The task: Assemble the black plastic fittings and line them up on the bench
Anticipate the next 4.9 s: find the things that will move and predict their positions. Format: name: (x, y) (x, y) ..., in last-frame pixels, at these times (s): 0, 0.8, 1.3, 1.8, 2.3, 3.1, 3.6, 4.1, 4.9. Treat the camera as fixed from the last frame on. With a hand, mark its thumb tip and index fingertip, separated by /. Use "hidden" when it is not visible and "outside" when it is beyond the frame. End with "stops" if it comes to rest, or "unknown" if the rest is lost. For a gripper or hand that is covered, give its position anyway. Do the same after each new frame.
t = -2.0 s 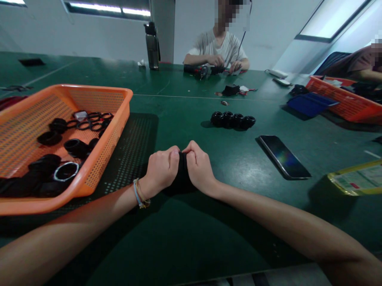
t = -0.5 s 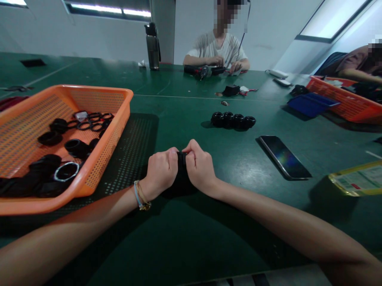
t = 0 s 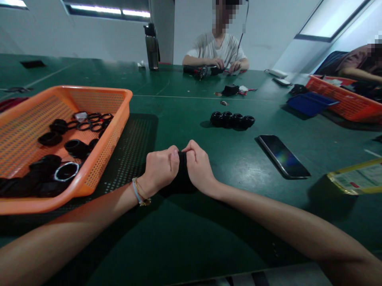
black plastic fitting, assembled: (183, 161) (181, 159) (181, 160) (180, 161) (180, 162) (181, 161) (182, 161) (184, 162) (186, 148)
left hand: (176, 150)/(176, 159) (176, 147)/(180, 159) (176, 148)/(179, 162) (173, 147)/(180, 163) (172, 148)/(177, 163) (174, 150)/(177, 161) (176, 153)/(176, 161) (179, 156)/(174, 161) (187, 154)/(183, 145)
right hand: (189, 152)/(185, 158) (188, 152)/(181, 156) (188, 154)/(182, 157) (188, 153)/(182, 158) (188, 153)/(184, 158) (188, 152)/(185, 157) (188, 152)/(186, 159) (186, 152)/(185, 160) (192, 140)/(188, 147)

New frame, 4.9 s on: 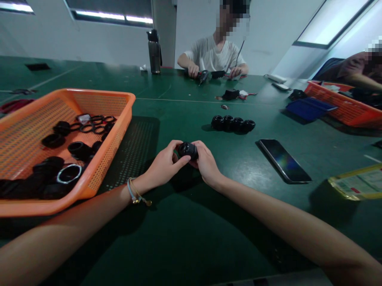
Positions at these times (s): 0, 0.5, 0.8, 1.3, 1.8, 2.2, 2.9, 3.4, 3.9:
black plastic fitting, assembled: (187, 151) (179, 152) (182, 150) (187, 149) (216, 130) (263, 125) (257, 126) (257, 126) (250, 124)
left hand: (189, 157)/(185, 148) (182, 159)/(181, 147) (180, 160)/(182, 143) (179, 156)/(179, 146) (183, 158)/(184, 151) (183, 160)/(186, 154) (184, 162)/(188, 158) (184, 163)/(188, 159) (186, 169)/(191, 166)
right hand: (194, 143)/(190, 150) (185, 153)/(184, 148) (184, 164)/(183, 145) (186, 160)/(183, 146) (210, 135)/(213, 125) (255, 127)/(266, 120) (252, 131)/(259, 122) (256, 133)/(261, 122) (238, 131)/(240, 118)

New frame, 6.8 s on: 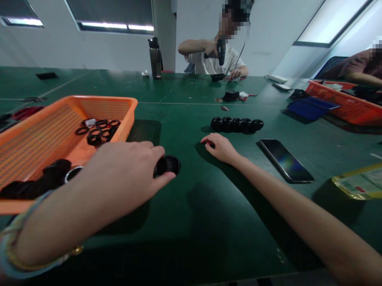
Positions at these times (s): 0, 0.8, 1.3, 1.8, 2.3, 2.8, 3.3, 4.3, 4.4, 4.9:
black threaded fitting body: (168, 165) (193, 165) (194, 168) (194, 168) (196, 169) (193, 167) (191, 170) (186, 165) stops
black plastic cap nut: (158, 168) (174, 170) (180, 170) (174, 170) (173, 170) (174, 166) (175, 164) (176, 162) (176, 163) (177, 165)
left hand: (172, 172)/(156, 165) (206, 163)/(186, 157) (179, 172)/(180, 170) (179, 176)/(174, 155) (178, 177)/(177, 167) (180, 174)/(178, 162) (179, 171)/(179, 161) (179, 170)/(178, 160) (180, 173)/(177, 161) (181, 175)/(182, 161)
right hand: (206, 144)/(200, 145) (206, 144)/(200, 145) (206, 144)/(201, 145) (209, 156)/(197, 148) (194, 181)/(189, 167) (195, 178)/(190, 164) (195, 179)/(196, 165) (189, 174)/(185, 160) stops

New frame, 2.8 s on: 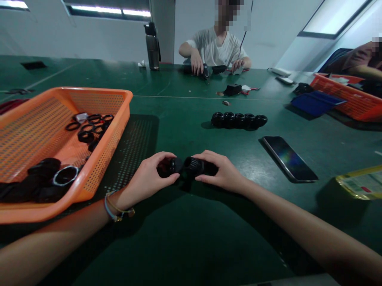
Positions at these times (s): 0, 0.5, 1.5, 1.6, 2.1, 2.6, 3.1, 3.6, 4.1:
black threaded fitting body: (193, 166) (191, 168) (186, 163) (186, 164) (186, 166) (186, 165) (182, 159) (183, 161) (183, 162)
left hand: (178, 174)/(177, 161) (178, 170)/(178, 160) (178, 169)/(176, 159) (179, 172)/(176, 159) (179, 175)/(181, 159) (179, 176)/(179, 159) (177, 166)/(176, 152) (177, 168)/(176, 154) (178, 171)/(177, 156)
right hand: (194, 177)/(189, 162) (194, 178)/(195, 164) (188, 173)/(184, 159) (189, 173)/(184, 160) (190, 174)/(185, 161) (188, 171)/(185, 163) (184, 163)/(180, 156) (188, 169)/(182, 157) (189, 170)/(184, 160)

